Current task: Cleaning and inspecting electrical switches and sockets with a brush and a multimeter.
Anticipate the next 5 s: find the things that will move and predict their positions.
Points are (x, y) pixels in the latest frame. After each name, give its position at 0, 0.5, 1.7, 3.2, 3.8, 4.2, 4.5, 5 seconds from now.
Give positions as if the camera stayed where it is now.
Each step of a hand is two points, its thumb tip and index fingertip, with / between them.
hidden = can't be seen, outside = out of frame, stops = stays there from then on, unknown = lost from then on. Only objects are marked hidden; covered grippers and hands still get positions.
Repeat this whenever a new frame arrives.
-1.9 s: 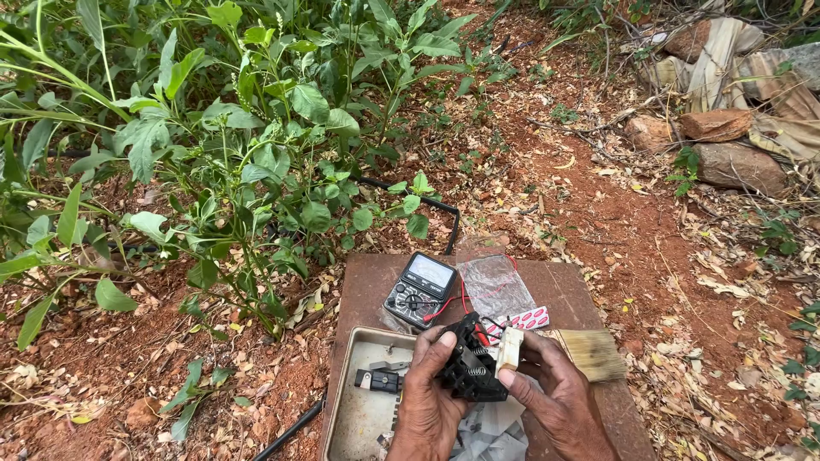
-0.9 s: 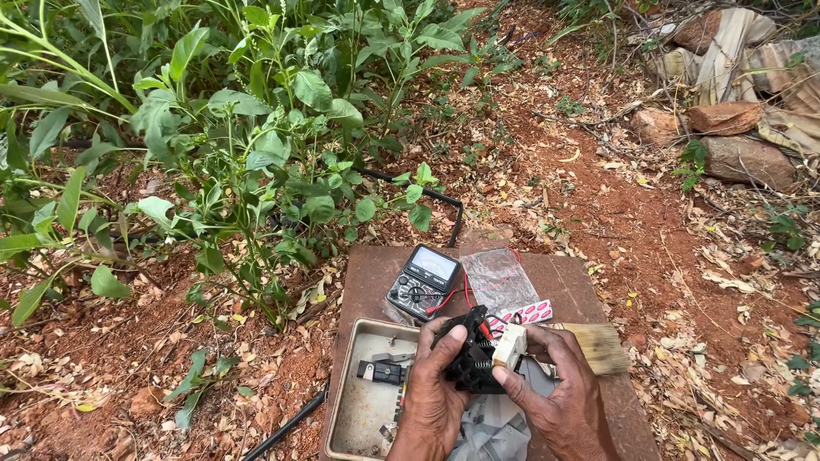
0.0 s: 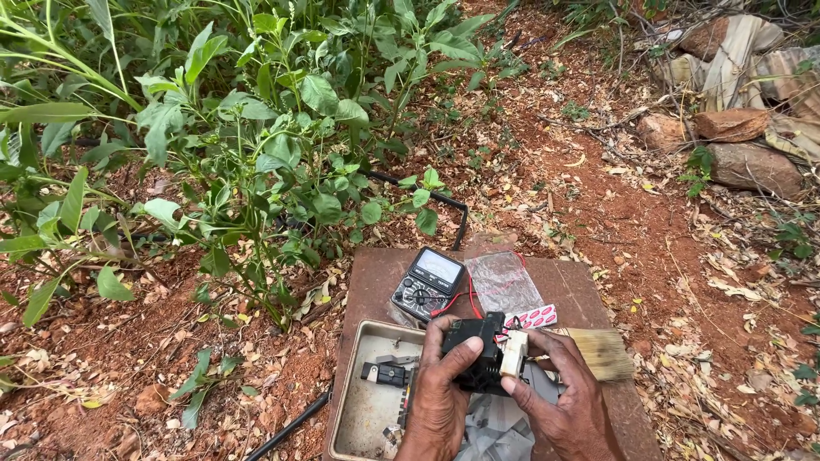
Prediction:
black contactor housing: (475, 352) (477, 351) (486, 353) (491, 356) (487, 357) (497, 374) (506, 385) (503, 385)
white contactor coil: (514, 353) (519, 354) (523, 355) (518, 363) (510, 366) (508, 374) (520, 393) (520, 396)
left hand: (472, 343)/(463, 323) (477, 343)/(464, 323) (478, 341)/(461, 322) (489, 376)/(491, 332) (503, 371)/(488, 338) (492, 370)/(489, 338) (512, 391)/(505, 353) (510, 391)/(503, 353)
right hand: (507, 384)/(528, 333) (514, 382)/(529, 331) (514, 383)/(533, 334) (496, 379)/(530, 354) (498, 385)/(527, 351) (561, 345)/(548, 339) (544, 362)/(528, 367) (538, 365)/(525, 375)

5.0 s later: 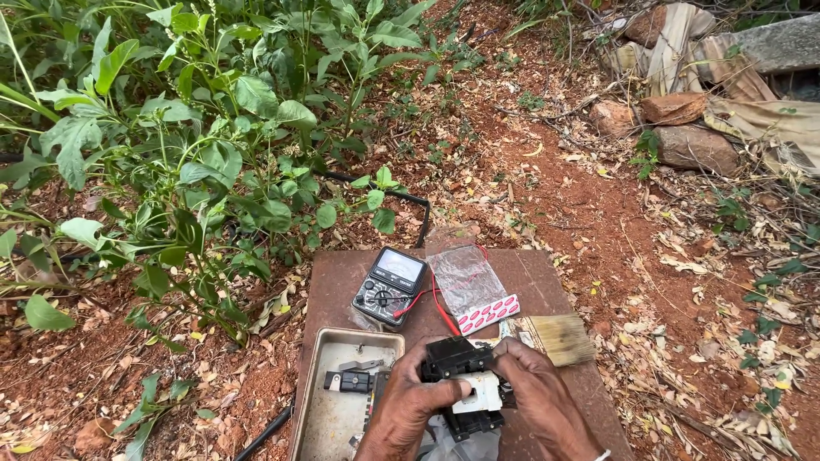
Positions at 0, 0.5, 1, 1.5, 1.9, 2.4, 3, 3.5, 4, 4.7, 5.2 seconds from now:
white contactor coil: (478, 392) (478, 386) (480, 386) (461, 369) (461, 367) (480, 391) (476, 388) (473, 380) (469, 378) (470, 384) (474, 385)
left hand: (466, 388)/(461, 350) (465, 382)/(456, 352) (478, 390)/(461, 353) (451, 369)/(445, 342) (453, 369)/(441, 338) (472, 391)/(462, 355) (470, 391)/(460, 355) (465, 384)/(456, 350) (466, 381)/(454, 345) (464, 401)/(460, 347) (470, 405)/(464, 347)
right hand: (497, 357)/(486, 368) (500, 351)/(480, 351) (501, 352)/(483, 352) (497, 377)/(481, 364) (499, 371)/(493, 359) (502, 352)/(486, 361) (509, 344)/(498, 356) (482, 398)/(475, 363) (480, 394)/(477, 360) (484, 401)/(471, 349) (487, 403)/(474, 357)

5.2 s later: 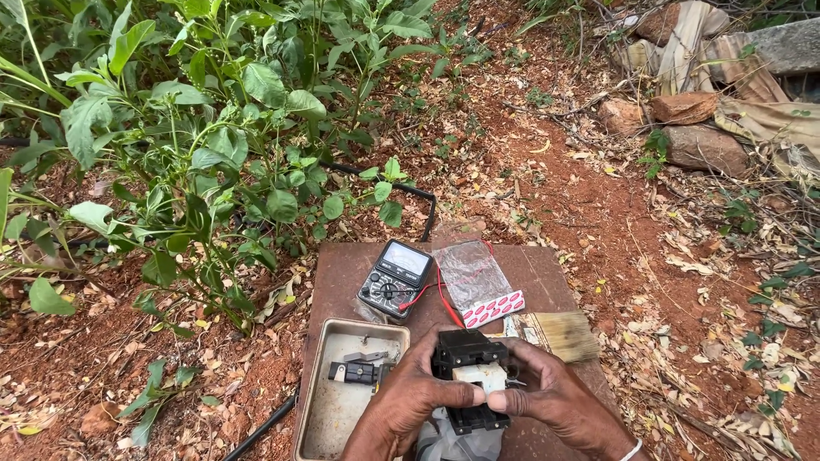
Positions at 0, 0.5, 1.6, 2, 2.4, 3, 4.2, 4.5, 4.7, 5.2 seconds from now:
black contactor housing: (470, 373) (466, 379) (469, 372) (467, 372) (463, 369) (432, 349) (432, 351) (429, 348) (430, 348) (441, 353)
white contactor coil: (482, 379) (472, 373) (474, 367) (476, 369) (469, 364) (439, 341) (442, 341) (438, 342) (439, 342) (452, 351)
grey cloth: (461, 443) (461, 443) (461, 443) (461, 443) (461, 443) (459, 443) (493, 435) stops
left hand: (479, 398)/(473, 341) (470, 371)/(462, 348) (477, 375)/(472, 350) (479, 377)/(463, 346) (467, 363)/(459, 343) (437, 346)/(423, 321) (438, 340)/(420, 324) (435, 345)/(420, 324) (435, 340)/(419, 322) (454, 349)/(432, 328)
right hand: (496, 397)/(481, 352) (491, 373)/(472, 365) (488, 366)/(470, 359) (499, 353)/(473, 353) (490, 353)/(469, 351) (487, 422)/(475, 396) (448, 395)/(453, 365) (462, 371)/(456, 357) (478, 362)/(475, 358) (474, 335)/(472, 329)

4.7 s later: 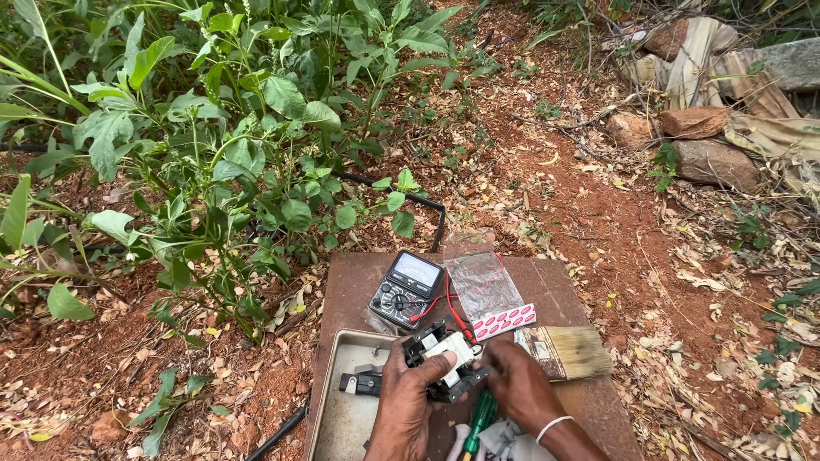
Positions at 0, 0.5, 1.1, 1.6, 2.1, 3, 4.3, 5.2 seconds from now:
black contactor housing: (443, 360) (455, 365) (458, 368) (458, 374) (462, 379) (471, 376) (438, 359) (456, 366)
white contactor coil: (452, 353) (465, 363) (468, 360) (470, 370) (473, 374) (479, 369) (451, 352) (465, 360)
small metal clip: hidden (477, 350) (473, 356) (474, 370) (475, 371) (476, 373) hidden hidden
left hand: (449, 352)/(432, 333) (468, 361)/(445, 340) (477, 370)/(453, 340) (475, 374)/(455, 352) (476, 377)/(468, 357) (469, 371)/(468, 356) (447, 353)/(435, 337) (462, 362)/(448, 337)
right hand: (488, 375)/(485, 370) (487, 348)/(485, 341) (483, 362)/(493, 358) (481, 388)/(471, 360) (481, 400)/(467, 363) (495, 356)/(479, 353) (502, 397)/(524, 399) (532, 371)/(511, 362)

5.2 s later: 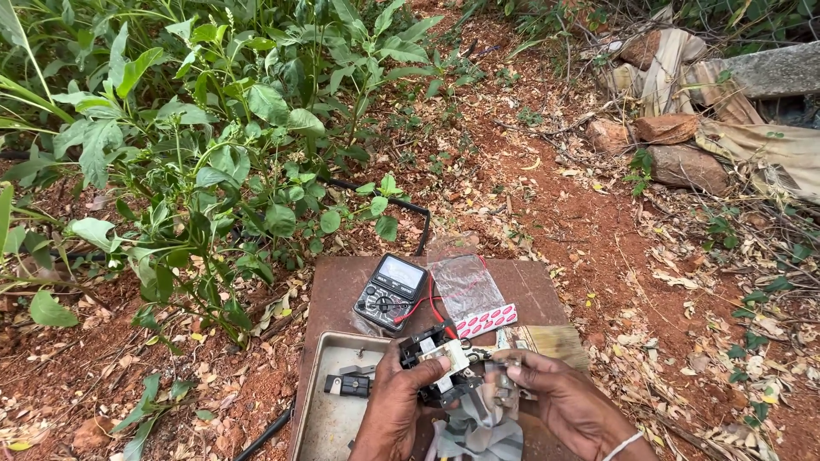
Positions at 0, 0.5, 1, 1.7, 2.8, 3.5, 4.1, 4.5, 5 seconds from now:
black contactor housing: (439, 365) (445, 366) (445, 365) (444, 364) (471, 378) (466, 396) (459, 385) (409, 369) (429, 373)
white contactor coil: (448, 359) (456, 360) (453, 361) (445, 359) (464, 373) (460, 393) (466, 383) (420, 358) (442, 363)
grey cloth: (479, 435) (479, 435) (479, 435) (479, 435) (479, 435) (479, 435) (479, 435) (439, 433) (475, 454)
laminated iron core: (501, 380) (511, 348) (471, 357) (461, 363) (482, 378) (477, 394) (466, 388) (409, 372) (429, 377)
left hand: (445, 361)/(432, 337) (454, 359)/(434, 337) (458, 363)/(443, 341) (460, 361)/(440, 337) (483, 383)/(469, 346) (496, 414)/(461, 363) (480, 392)/(442, 347) (422, 371)/(387, 348) (443, 378)/(411, 343)
right hand: (515, 368)/(495, 360) (525, 335)/(509, 318) (472, 341)/(465, 334) (457, 351)/(466, 332) (478, 362)/(468, 338) (478, 380)/(463, 359) (480, 355)/(459, 333) (463, 435)/(445, 405) (501, 394)/(503, 388)

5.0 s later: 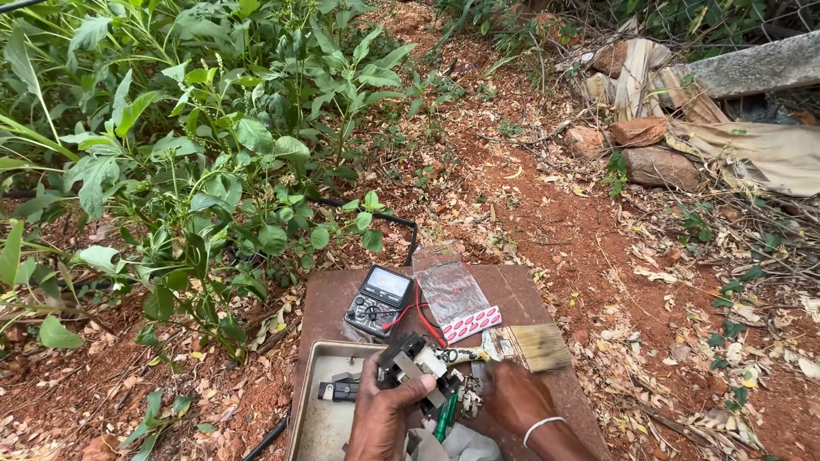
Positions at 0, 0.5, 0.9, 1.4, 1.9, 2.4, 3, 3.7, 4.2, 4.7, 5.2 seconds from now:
white contactor coil: (429, 364) (438, 371) (435, 368) (423, 357) (420, 350) (431, 356) (425, 353) (430, 363) hidden hidden hidden
laminated iron core: (418, 378) (428, 386) (424, 382) (408, 373) (404, 366) (416, 373) (412, 370) (418, 372) (431, 382) (433, 383) (408, 374)
grey contactor cover plate: (483, 375) (486, 376) (497, 376) (480, 374) (466, 378) (468, 383) (464, 383) (474, 366) (463, 381) (464, 380) (440, 367)
left hand: (429, 377)/(401, 347) (437, 383)/(410, 354) (434, 381)/(408, 354) (410, 374)/(405, 342) (410, 367)/(405, 339) (423, 373)/(414, 337) (415, 364)/(408, 339) (426, 366)/(411, 347) (441, 382)/(419, 365) (449, 375)/(420, 363) (420, 362)/(399, 355)
right hand: (493, 393)/(495, 388) (484, 405)/(501, 399) (511, 387)/(521, 391) (514, 362)/(505, 363) (497, 363)/(485, 368) (451, 398)/(464, 375) (474, 368)/(471, 366) (494, 356)/(482, 346) (471, 360)/(465, 371) (470, 358)/(466, 357) (470, 408)/(468, 413)

